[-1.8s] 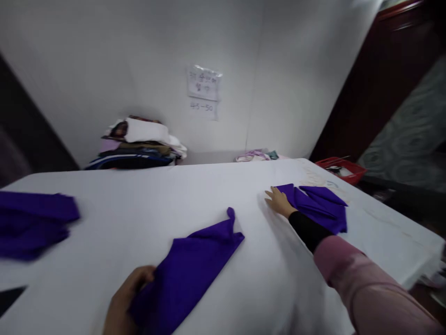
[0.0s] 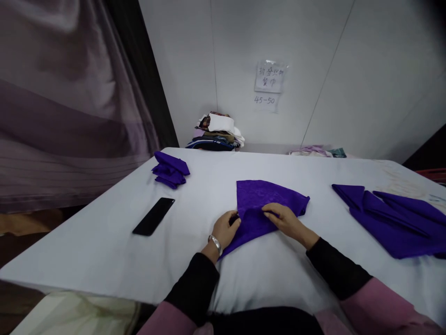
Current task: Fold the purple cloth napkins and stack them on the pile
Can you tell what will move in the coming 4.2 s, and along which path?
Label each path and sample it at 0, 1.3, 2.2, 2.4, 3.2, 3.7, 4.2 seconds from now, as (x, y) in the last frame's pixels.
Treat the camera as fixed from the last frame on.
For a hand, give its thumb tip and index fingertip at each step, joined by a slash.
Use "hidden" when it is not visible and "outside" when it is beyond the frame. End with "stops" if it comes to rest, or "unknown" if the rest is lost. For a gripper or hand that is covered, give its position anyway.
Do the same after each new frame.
purple cloth napkin: (259, 210) (255, 217) (287, 130) (309, 154) (271, 228) (269, 218) (255, 216)
left hand: (240, 220)/(240, 214) (238, 216)/(240, 217) (208, 114)/(206, 105) (207, 142)/(209, 135) (231, 255)/(233, 233) (228, 272)/(237, 270) (189, 257)/(192, 254)
right hand: (266, 214)/(260, 212) (259, 167)/(257, 168) (418, 99)/(413, 100) unknown

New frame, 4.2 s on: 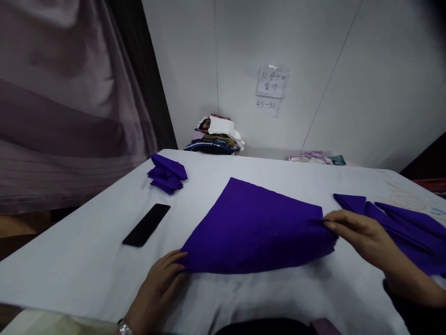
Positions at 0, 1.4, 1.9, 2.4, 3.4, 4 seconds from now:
purple cloth napkin: (256, 231) (235, 229) (234, 228) (231, 213) (236, 210) (235, 209)
right hand: (327, 227)/(324, 225) (232, 180)/(232, 181) (232, 178)/(233, 178) (227, 237)/(223, 221) (271, 224)/(270, 208) (300, 208)/(304, 199)

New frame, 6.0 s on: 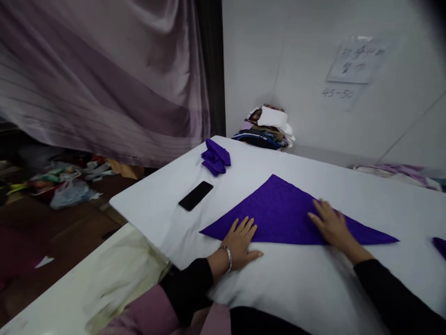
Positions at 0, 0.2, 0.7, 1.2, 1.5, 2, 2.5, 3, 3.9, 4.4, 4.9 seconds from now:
purple cloth napkin: (286, 216) (290, 216) (287, 217) (289, 215) (283, 216) (272, 214) (267, 214) (266, 216) (267, 206) (270, 208) (274, 208)
left hand: (264, 253)/(258, 226) (264, 255)/(259, 227) (252, 255)/(245, 226) (220, 252)/(210, 230) (237, 239)/(228, 217) (253, 241)/(248, 217) (252, 240)/(249, 217) (251, 241)/(249, 217) (251, 240)/(247, 217) (250, 239)/(246, 214) (259, 232)/(254, 211)
right hand: (300, 219)/(299, 203) (264, 238)/(262, 217) unknown

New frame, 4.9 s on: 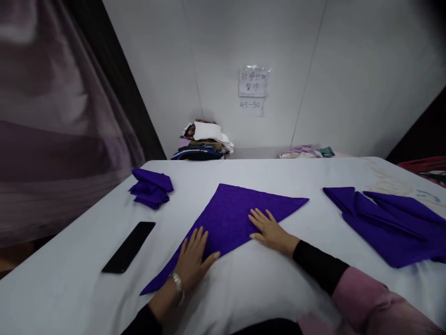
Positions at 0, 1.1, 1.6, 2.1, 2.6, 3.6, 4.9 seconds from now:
purple cloth napkin: (226, 220) (231, 221) (228, 222) (227, 226) (228, 229) (243, 211) (237, 220)
left hand: (218, 252)/(209, 232) (190, 256)/(181, 241) unknown
right hand: (252, 235)/(248, 215) (249, 243)/(244, 223) (246, 222)/(243, 206) (220, 203)/(222, 192) (232, 186)/(233, 183) (286, 199)/(290, 202) (246, 184)/(244, 184)

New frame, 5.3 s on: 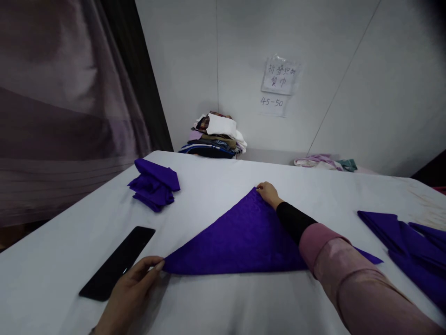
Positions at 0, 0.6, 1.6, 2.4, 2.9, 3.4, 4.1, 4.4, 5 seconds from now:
purple cloth napkin: (252, 239) (252, 240) (251, 241) (263, 237) (265, 237) (253, 234) stops
left hand: (166, 263)/(163, 262) (171, 262)/(168, 262) (168, 265)/(166, 264) (168, 265)/(168, 264) (212, 260)/(209, 237) (220, 267)/(215, 239) (220, 267)/(214, 238) unknown
right hand: (258, 190)/(256, 189) (258, 188)/(256, 190) (256, 189)/(252, 185) (230, 269)/(222, 239) unknown

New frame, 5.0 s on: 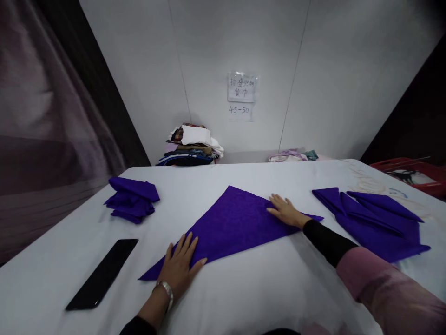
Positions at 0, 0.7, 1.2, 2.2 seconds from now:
right hand: (268, 210)/(269, 198) (253, 200)/(256, 191) (215, 218)/(215, 205) (222, 202)/(224, 191)

